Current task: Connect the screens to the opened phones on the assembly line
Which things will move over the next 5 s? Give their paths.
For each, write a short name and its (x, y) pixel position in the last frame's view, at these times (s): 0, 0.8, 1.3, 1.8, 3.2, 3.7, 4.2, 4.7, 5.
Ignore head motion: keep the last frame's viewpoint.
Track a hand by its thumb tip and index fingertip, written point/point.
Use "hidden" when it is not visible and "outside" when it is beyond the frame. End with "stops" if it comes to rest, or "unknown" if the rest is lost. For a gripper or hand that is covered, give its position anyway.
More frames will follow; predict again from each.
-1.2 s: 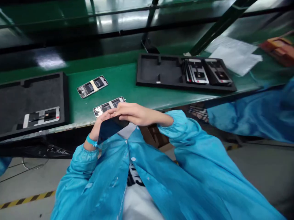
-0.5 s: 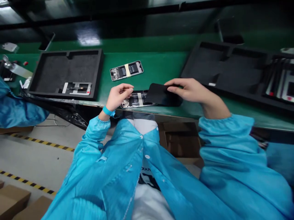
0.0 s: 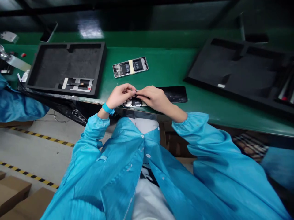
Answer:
left hand: (136, 92)/(135, 92) (128, 102)/(132, 97) (128, 105)/(133, 98) (128, 103)/(130, 96) (134, 106)/(144, 90) (156, 108)/(163, 84) (152, 105)/(164, 88) (150, 104)/(161, 86) (149, 107)/(159, 86)
right hand: (137, 98)/(133, 95) (139, 98)/(135, 98) (139, 98)/(136, 98) (138, 98)/(135, 98) (167, 107)/(165, 85) (169, 107)/(174, 83) (189, 109)/(204, 84) (184, 107)/(197, 83) (177, 109)/(192, 83)

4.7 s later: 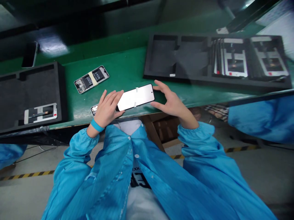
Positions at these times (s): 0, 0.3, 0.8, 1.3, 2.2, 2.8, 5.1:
black phone screen with flex cable: (135, 98) (136, 99) (137, 99) (139, 99) (126, 95) (123, 97) (49, 111)
black phone screen with flex cable: (235, 57) (235, 57) (235, 57) (235, 57) hidden hidden (270, 35)
left hand: (122, 110)/(124, 91) (123, 112)/(123, 92) (107, 115)/(109, 99) (109, 114)/(107, 104) (108, 102)/(107, 106) (109, 101)/(111, 101) (45, 108)/(44, 99)
right hand: (149, 104)/(152, 80) (146, 107)/(148, 80) (145, 107)/(147, 82) (144, 108)/(144, 84) (125, 106)/(124, 88) (122, 107)/(120, 93) (267, 32)/(267, 36)

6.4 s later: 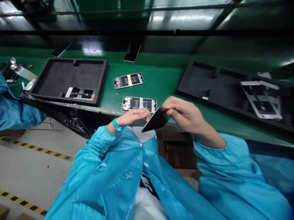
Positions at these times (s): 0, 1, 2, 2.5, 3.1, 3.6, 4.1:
black phone screen with flex cable: (156, 119) (168, 121) (167, 106) (166, 106) stops
left hand: (150, 114)/(150, 121) (152, 103)/(150, 103) (128, 100)/(129, 98) (128, 107)/(131, 100) (128, 108)/(132, 104) (134, 112)/(142, 98) (145, 117)/(152, 93)
right hand: (167, 112)/(161, 113) (175, 108)/(170, 110) (139, 102)/(134, 101) (137, 106)/(133, 105) (136, 106)/(133, 105) (162, 116)/(161, 96) (162, 116)/(161, 96)

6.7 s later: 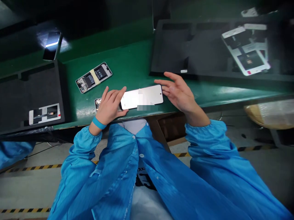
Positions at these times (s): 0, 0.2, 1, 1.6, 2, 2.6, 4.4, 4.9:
black phone screen with flex cable: (142, 97) (140, 97) (139, 98) (139, 98) (140, 98) (131, 100) (50, 111) (48, 115)
black phone screen with flex cable: (245, 51) (245, 51) (245, 51) (245, 51) (245, 51) (245, 51) hidden (239, 37)
left hand: (125, 108)/(126, 87) (125, 108)/(128, 87) (114, 116)/(111, 90) (111, 112)/(115, 95) (111, 111)/(115, 94) (112, 112)/(114, 89) (31, 111)/(29, 108) (47, 110)/(47, 99)
right hand: (167, 89)/(160, 71) (163, 90)/(160, 70) (153, 98)/(154, 78) (148, 102)/(150, 82) (144, 109)/(142, 85) (133, 110)/(127, 88) (147, 80)/(148, 76) (214, 52)/(252, 37)

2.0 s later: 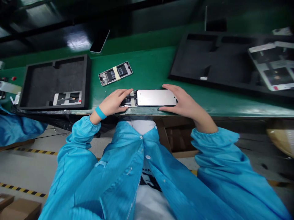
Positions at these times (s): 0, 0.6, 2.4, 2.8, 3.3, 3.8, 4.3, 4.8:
black phone screen with flex cable: (157, 98) (148, 98) (71, 97) (70, 99) (70, 99) (67, 98) stops
black phone screen with flex cable: (273, 66) (273, 66) hidden (264, 53) outside (223, 71) (144, 102) (155, 94)
left hand: (125, 106)/(133, 90) (126, 107)/(133, 85) (57, 94)/(55, 92) (71, 95)/(72, 85) (72, 93)/(73, 88) (108, 95)/(113, 87) (127, 99)/(145, 97) (122, 87)/(118, 86)
right hand: (158, 109)/(160, 86) (148, 108)/(145, 87) (169, 80)/(170, 78) (241, 64)/(288, 55) outside unknown

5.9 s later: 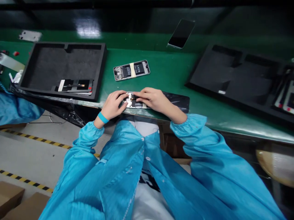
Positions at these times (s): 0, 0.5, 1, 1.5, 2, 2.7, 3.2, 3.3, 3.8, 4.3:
black phone screen with flex cable: (172, 103) (171, 102) (172, 103) (164, 99) (164, 100) (163, 102) (165, 102) (164, 102) (164, 101) (159, 102)
left hand: (127, 103)/(129, 96) (127, 104)/(133, 98) (129, 105)/(133, 98) (135, 109)/(137, 89) (135, 109)/(142, 90) (150, 111)/(159, 89) (147, 108)/(158, 91) (147, 108)/(157, 91) (147, 107)/(153, 90) (146, 104)/(155, 88)
right hand: (136, 100)/(131, 96) (137, 100)/(134, 99) (138, 100)/(135, 98) (162, 112)/(163, 88) (164, 112)/(162, 90) (163, 115)/(157, 95) (197, 112)/(197, 95) (197, 111)/(196, 92) (195, 107)/(196, 90) (193, 102)/(191, 90)

